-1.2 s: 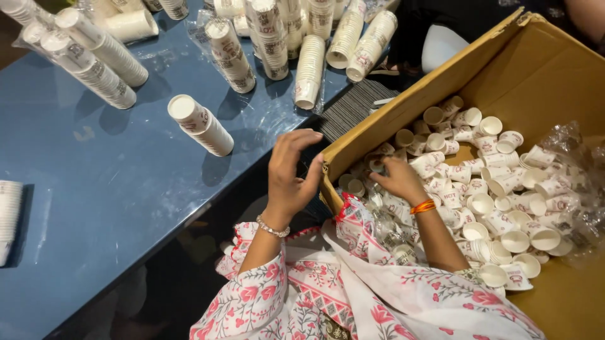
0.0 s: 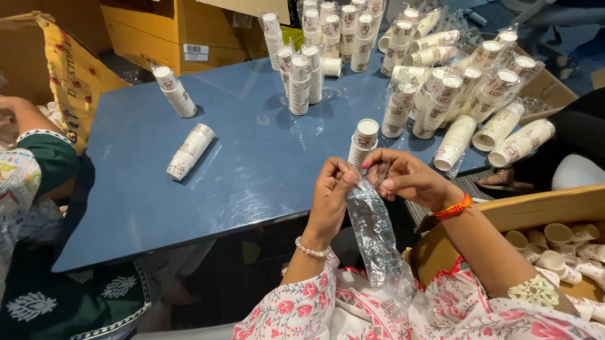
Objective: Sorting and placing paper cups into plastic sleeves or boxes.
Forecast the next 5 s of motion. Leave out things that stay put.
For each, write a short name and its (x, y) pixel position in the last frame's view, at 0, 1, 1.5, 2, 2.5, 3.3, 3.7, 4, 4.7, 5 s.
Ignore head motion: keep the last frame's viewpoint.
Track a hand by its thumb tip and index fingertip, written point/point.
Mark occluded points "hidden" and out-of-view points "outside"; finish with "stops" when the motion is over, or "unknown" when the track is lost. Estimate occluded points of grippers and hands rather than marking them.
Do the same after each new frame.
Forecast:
tall stack of paper cups: (363, 144) (359, 148) (341, 179) (344, 199) (350, 206) (353, 200) (351, 195) (351, 195) (347, 172) (391, 133)
clear plastic sleeve: (375, 231) (361, 134) (344, 186) (346, 197) (353, 200) (355, 194) (353, 196) (353, 196) (349, 174) (391, 131)
left hand: (351, 176)/(348, 172) (345, 160)/(343, 160) (328, 155)/(337, 154) (336, 158)/(345, 164) (338, 145)/(346, 151) (355, 163)/(355, 165) (349, 156)/(346, 156) (343, 156)/(346, 160) (326, 152)/(339, 149) (337, 157)/(338, 148)
right hand: (386, 176)/(374, 167) (368, 153)/(366, 145) (362, 146)/(357, 142) (355, 148)/(348, 144) (356, 146)/(352, 146) (358, 152)/(362, 148) (351, 154)/(346, 150) (348, 159)/(346, 156) (353, 180)/(343, 150) (378, 155)/(395, 138)

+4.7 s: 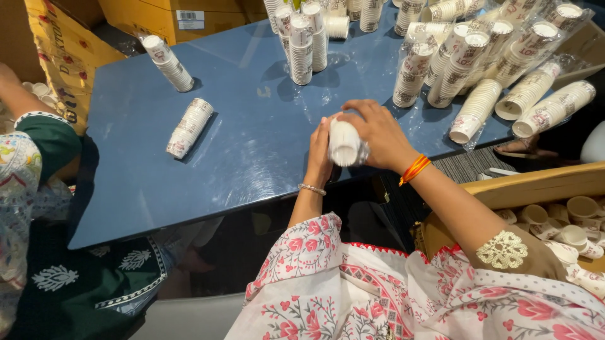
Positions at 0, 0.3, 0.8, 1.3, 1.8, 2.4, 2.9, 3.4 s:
tall stack of paper cups: (346, 142) (395, 96) (424, 77) stops
clear plastic sleeve: (348, 144) (395, 94) (424, 75) stops
short stack of printed paper cups: hidden hidden hidden hidden (565, 246) (568, 204) (554, 213) (572, 225)
white printed paper cup: hidden hidden hidden hidden hidden hidden (548, 273) outside
left hand: (324, 119)/(339, 116) (336, 125)/(338, 115) (339, 125)/(340, 116) (339, 116)/(337, 107) outside (591, 225)/(577, 196) (567, 231)/(557, 192) (579, 255)/(588, 205)
right hand: (352, 150)/(341, 117) (381, 121)/(400, 102) (405, 101)/(437, 83) (542, 209)/(548, 187) (548, 252)/(561, 245) outside (537, 264)/(541, 245) outside

